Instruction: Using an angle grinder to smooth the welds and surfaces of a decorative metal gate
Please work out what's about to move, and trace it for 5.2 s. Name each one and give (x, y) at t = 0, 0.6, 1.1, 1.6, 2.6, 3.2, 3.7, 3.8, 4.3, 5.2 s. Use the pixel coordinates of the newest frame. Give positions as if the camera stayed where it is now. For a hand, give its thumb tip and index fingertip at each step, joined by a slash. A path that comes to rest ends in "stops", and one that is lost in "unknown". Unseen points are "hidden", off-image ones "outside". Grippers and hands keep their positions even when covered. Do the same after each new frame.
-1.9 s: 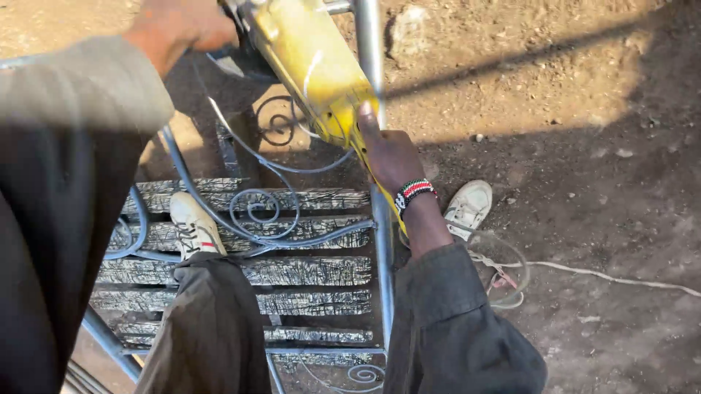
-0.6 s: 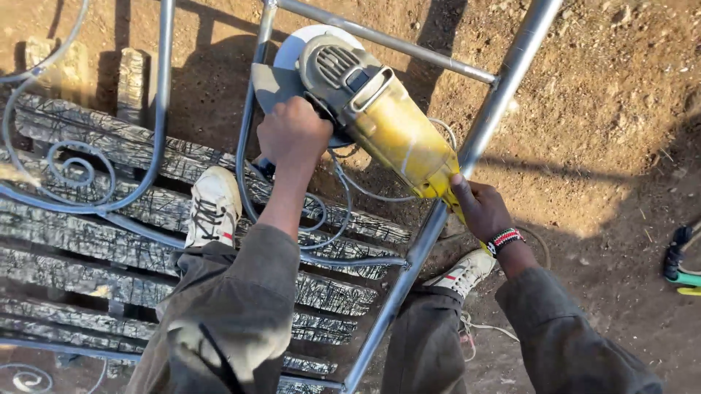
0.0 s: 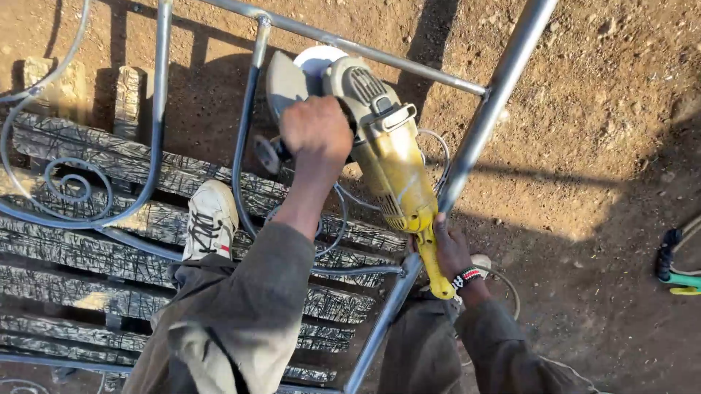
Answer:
yellow angle grinder: (383, 153) (387, 155) (376, 117) (372, 108) (304, 120) (303, 122) (295, 108) (302, 119) (330, 114) (308, 117)
left hand: (338, 122)/(329, 127) (336, 120)/(334, 138) (305, 144)/(308, 148) (309, 149)/(311, 151) (227, 116)/(231, 128) (232, 115)/(238, 126) (225, 108)/(234, 121) (235, 116)/(243, 127) (262, 120)/(270, 127) (230, 106)/(239, 117)
right hand: (440, 214)/(420, 249) (443, 203)/(423, 240) (466, 160)/(472, 191) (458, 120)/(483, 150) (375, 176)/(393, 217) (370, 175)/(380, 216) (359, 163)/(367, 208) (368, 164)/(378, 210) (397, 158)/(405, 205) (368, 198)/(365, 233)

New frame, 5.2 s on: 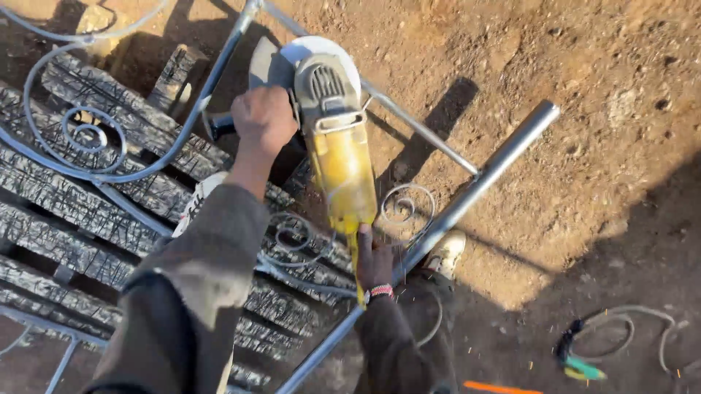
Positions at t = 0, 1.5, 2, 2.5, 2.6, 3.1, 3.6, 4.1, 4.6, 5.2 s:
yellow angle grinder: (340, 151) (336, 187) (345, 187) (336, 171) (341, 153) (369, 96) (338, 84) (370, 114) (378, 136) (286, 103)
left hand: (277, 121)/(281, 131) (302, 127)/(304, 131) (327, 134)/(323, 134) (278, 150)/(267, 159) (278, 131)/(271, 143) (295, 107)/(295, 126) (264, 91)/(271, 108) (302, 129)/(295, 144) (324, 139)/(309, 155) (218, 87)/(210, 102)
right hand: (368, 233)/(354, 259) (362, 251)/(319, 266) (371, 246)/(327, 253) (387, 247)/(369, 272) (395, 221)/(381, 248) (436, 117)/(463, 177) (409, 95)/(438, 144) (445, 162)/(451, 192) (453, 176)/(459, 203) (344, 164)/(349, 199)

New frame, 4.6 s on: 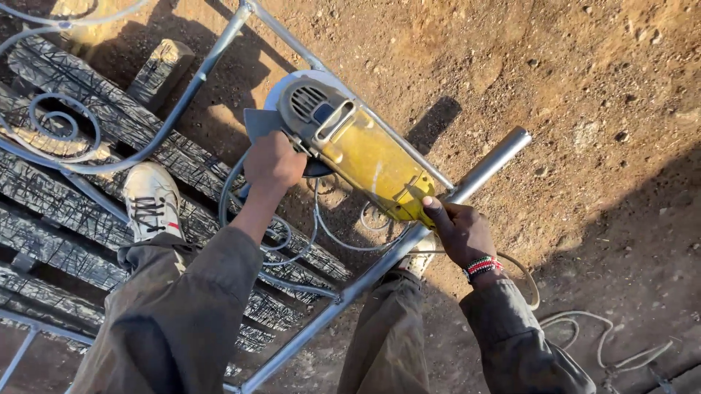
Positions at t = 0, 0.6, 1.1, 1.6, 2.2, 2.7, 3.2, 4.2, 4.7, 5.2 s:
yellow angle grinder: (356, 150) (266, 111) (277, 101) (271, 91) (258, 113) (239, 145) (246, 152) (245, 120) (240, 131) (255, 130)
left hand: (303, 147)/(287, 163) (197, 88)/(187, 103) (200, 83)/(206, 93) (199, 88)/(202, 98) (178, 87)/(180, 93) (228, 80)/(219, 86) (231, 85)/(230, 85) (168, 64)/(163, 67) (167, 48)/(159, 51) (191, 88)/(179, 97)
right hand: (423, 196)/(427, 220) (321, 176)/(324, 208) (324, 163)/(333, 185) (343, 155)/(351, 190) (295, 185)/(285, 212) (254, 215)/(210, 225) (262, 213)/(216, 219) (279, 197)/(256, 223) (273, 195)/(246, 224) (298, 197)/(280, 234)

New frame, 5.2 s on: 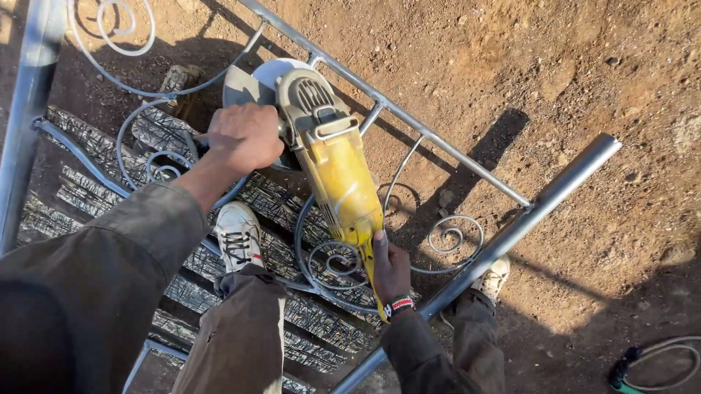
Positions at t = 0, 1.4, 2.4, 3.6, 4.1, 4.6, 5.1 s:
yellow angle grinder: (335, 163) (227, 125) (315, 28) (279, 82) (301, 79) (258, 25) (317, 116)
left hand: (277, 129)/(268, 138) (182, 149)/(192, 159) (259, 78)/(254, 86) (217, 80)/(206, 100) (225, 83)/(216, 90) (207, 65)/(197, 73) (248, 77)/(250, 90)
right hand: (380, 226)/(363, 262) (260, 125)/(316, 187) outside/(425, 42) (356, 127)/(367, 173) (377, 111)/(387, 160) (331, 37)/(376, 84) (375, 174)/(348, 201)

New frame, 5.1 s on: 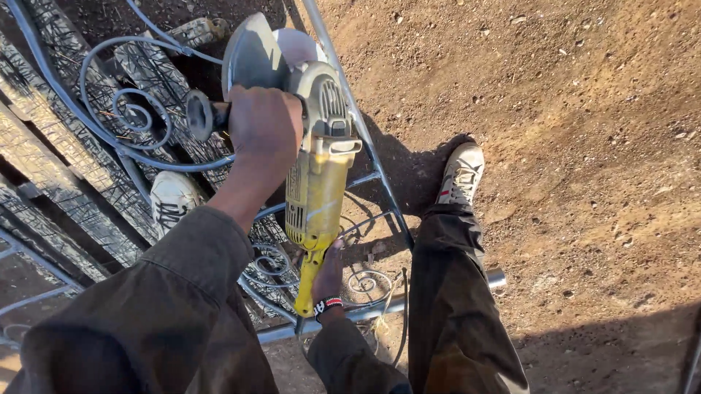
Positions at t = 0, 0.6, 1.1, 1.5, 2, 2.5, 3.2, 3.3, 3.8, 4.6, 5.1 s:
yellow angle grinder: (318, 177) (310, 167) (316, 147) (330, 144) (360, 154) (377, 166) (243, 82) (248, 78) (279, 91) (282, 91) (250, 70)
left hand: (276, 117)/(272, 132) (258, 111)/(256, 123) (247, 134)/(248, 131) (267, 125)/(263, 131) (302, 114)/(296, 126) (315, 135)/(310, 148) (178, 110)/(188, 127) (201, 125)/(212, 139) (235, 133)/(243, 139) (244, 134)/(249, 138) (244, 126)/(253, 133)
right hand: (339, 244)/(305, 248) (334, 240)/(302, 245) (361, 221)/(358, 230) (373, 224)/(373, 225) (392, 231)/(370, 244) (422, 235)/(411, 260) (337, 111)/(365, 120) (353, 91)/(375, 93) (383, 85)/(398, 87) (375, 82)/(385, 84) (314, 34)/(347, 18)

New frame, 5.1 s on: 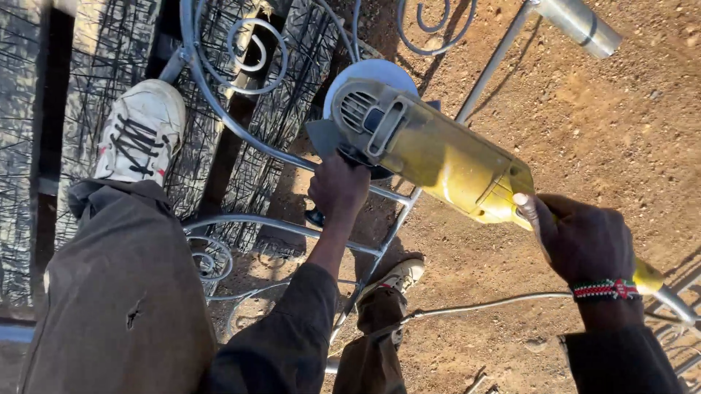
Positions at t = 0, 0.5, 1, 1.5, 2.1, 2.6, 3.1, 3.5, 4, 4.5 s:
yellow angle grinder: (427, 148) (440, 162) (427, 170) (420, 194) (419, 103) (518, 24) outside (538, 21) (526, 60) (497, 49)
left hand: (362, 161)/(353, 167) (379, 174)/(372, 180) (371, 145)/(372, 152) (352, 145)/(361, 157) (338, 75)/(342, 86) outside outside (439, 6)/(440, 15) (473, 20)/(465, 34) (428, 27)/(418, 33)
right hand: (530, 204)/(535, 203) (542, 225)/(549, 225) (492, 231)/(479, 261) (466, 255)/(454, 290) (493, 173)/(477, 224) (582, 107)/(556, 161) (580, 16)/(555, 86) (625, 71)/(588, 122) (616, 125)/(591, 165) (558, 125)/(545, 149)

